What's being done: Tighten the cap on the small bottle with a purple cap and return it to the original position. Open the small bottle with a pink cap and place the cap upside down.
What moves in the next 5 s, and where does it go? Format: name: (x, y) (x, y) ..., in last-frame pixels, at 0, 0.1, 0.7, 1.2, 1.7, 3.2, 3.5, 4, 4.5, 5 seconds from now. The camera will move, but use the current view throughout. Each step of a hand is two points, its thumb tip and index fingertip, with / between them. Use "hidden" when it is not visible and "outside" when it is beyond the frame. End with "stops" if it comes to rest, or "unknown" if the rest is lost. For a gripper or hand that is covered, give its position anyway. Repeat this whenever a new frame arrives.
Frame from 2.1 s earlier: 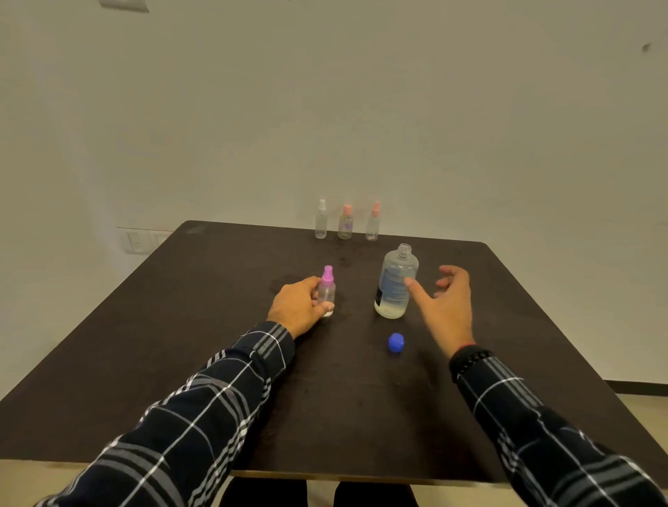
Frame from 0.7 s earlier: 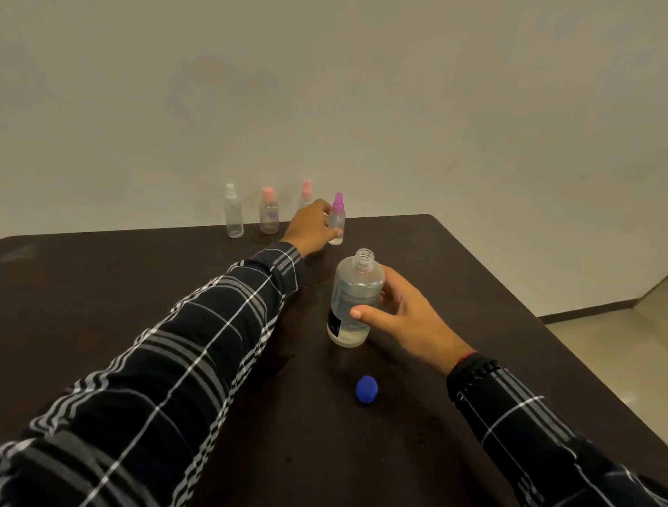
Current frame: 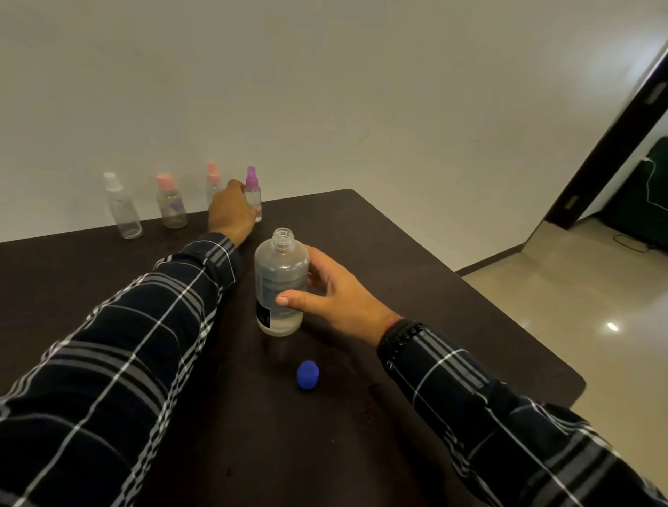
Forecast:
large clear bottle with blue label: (281, 284) (281, 283) (280, 285) (280, 284) (279, 284) (304, 314) stops
small clear spray bottle with pink top: (214, 190) (214, 190) (214, 190) (214, 190) (218, 196) (157, 380) (166, 391) stops
pink spray cap with tube: (213, 172) (213, 172) (213, 172) (213, 172) (212, 171) (138, 352) (162, 364) (150, 367) (141, 377) (149, 373)
left hand: (253, 202)/(242, 192) (249, 203)/(239, 190) (234, 185)/(214, 180) (210, 192)/(206, 170) (212, 180)/(205, 163) (155, 348)/(144, 359) (185, 378)/(161, 357) (180, 401)/(158, 371) stops
right hand: (285, 295)/(288, 249) (285, 294)/(288, 248) (280, 294)/(283, 248) (279, 295)/(284, 250) (281, 294)/(286, 248) (250, 317)/(248, 318) (176, 366)/(181, 340) (139, 369)/(147, 351) (159, 373)/(142, 355) (163, 377)/(150, 348)

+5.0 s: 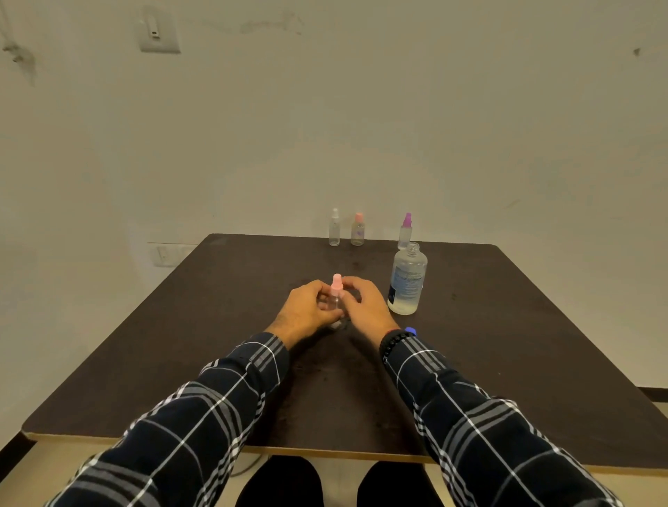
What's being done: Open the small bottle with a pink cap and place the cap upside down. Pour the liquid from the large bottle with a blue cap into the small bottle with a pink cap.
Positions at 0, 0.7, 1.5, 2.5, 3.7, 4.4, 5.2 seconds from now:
large clear bottle with blue label: (407, 280) (407, 280) (407, 280) (408, 274) (378, 275) (361, 281) (362, 280)
pink spray cap with tube: (337, 284) (336, 284) (367, 252) (343, 300) stops
right hand: (340, 292)/(338, 280) (329, 291)/(337, 283) (363, 247)/(355, 255) (407, 265)/(419, 270) (367, 293)/(380, 258) (358, 299)/(361, 262) (358, 300)/(361, 263)

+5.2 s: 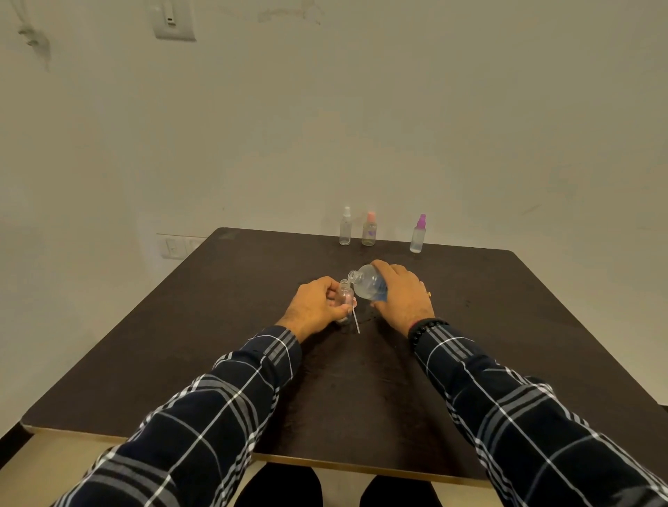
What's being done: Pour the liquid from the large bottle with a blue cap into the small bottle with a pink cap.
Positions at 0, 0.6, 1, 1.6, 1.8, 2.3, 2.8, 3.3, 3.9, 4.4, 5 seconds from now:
right hand: (369, 303)/(373, 265) (376, 297)/(374, 260) (379, 293)/(373, 257) (383, 291)/(373, 254) (383, 292)/(373, 254) (383, 291)/(372, 255) (384, 290)/(373, 254) stops

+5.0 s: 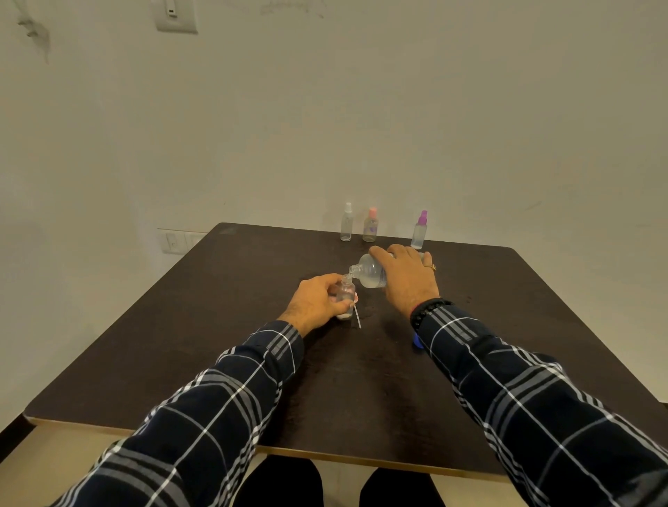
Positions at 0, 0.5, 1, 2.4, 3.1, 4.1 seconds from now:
large clear bottle with blue label: (377, 272) (376, 271) (376, 272) (377, 272) (376, 272) (416, 278)
right hand: (387, 282)/(373, 247) (388, 282)/(373, 247) (386, 282)/(373, 247) (387, 281)/(373, 246) (387, 282)/(373, 248) (398, 281)/(424, 258)

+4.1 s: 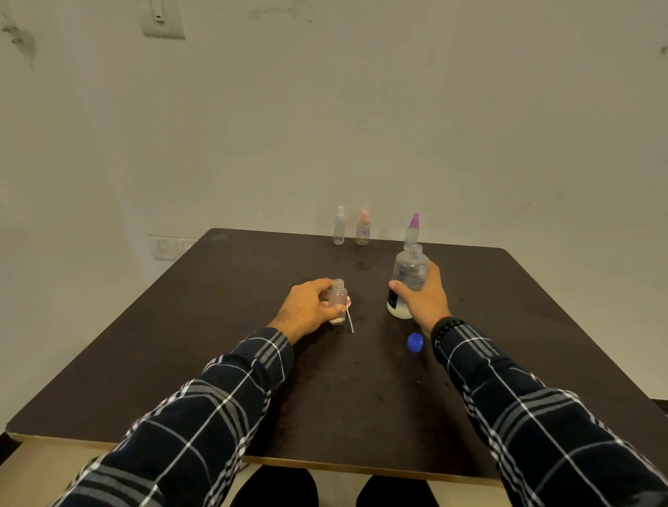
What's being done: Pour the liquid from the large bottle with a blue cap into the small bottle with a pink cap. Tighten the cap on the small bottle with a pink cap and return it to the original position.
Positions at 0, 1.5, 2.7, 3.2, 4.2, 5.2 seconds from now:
small clear spray bottle with pink top: (337, 301) (336, 303) (336, 303) (336, 303) (337, 302) (380, 257)
pink spray cap with tube: (348, 302) (365, 248) (339, 279) (338, 279) (338, 281) (383, 240)
left hand: (343, 308)/(334, 279) (342, 309)/(334, 281) (342, 310)/(340, 291) (341, 308)/(338, 289) (343, 309)/(339, 287) (386, 262)/(381, 250)
right hand: (391, 284)/(416, 260) (367, 240)/(360, 246) (328, 283)/(333, 273) (334, 282)/(335, 278) (352, 284)/(360, 283) (394, 291)/(411, 275)

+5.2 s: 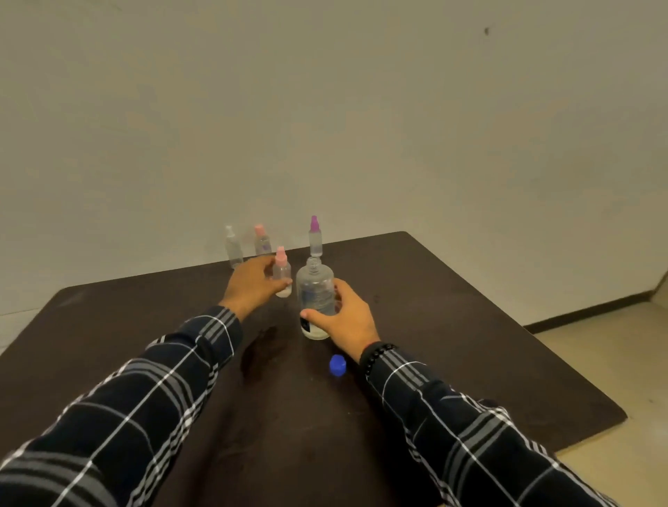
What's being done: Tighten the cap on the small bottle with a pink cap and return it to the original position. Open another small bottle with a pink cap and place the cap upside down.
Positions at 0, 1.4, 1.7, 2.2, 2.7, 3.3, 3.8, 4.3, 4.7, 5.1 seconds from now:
small clear spray bottle with pink top: (282, 276) (293, 242) stops
pink spray cap with tube: (281, 256) (292, 224) stops
short clear bottle with pink cap: (262, 241) (262, 241) (262, 241) (265, 246) (249, 323) (248, 343) stops
left hand: (290, 280)/(282, 267) (279, 237)/(268, 232) (265, 240)/(250, 227) (270, 248)/(259, 246) (262, 327)/(244, 308) (258, 351)/(251, 333) stops
right hand: (302, 314)/(319, 289) (303, 324)/(315, 283) (305, 325)/(315, 287) (305, 327)/(315, 290) (313, 314)/(341, 294) (236, 331)/(248, 325) (244, 325)/(243, 318) (246, 328)/(248, 318) (234, 334)/(251, 308) (248, 326)/(245, 314)

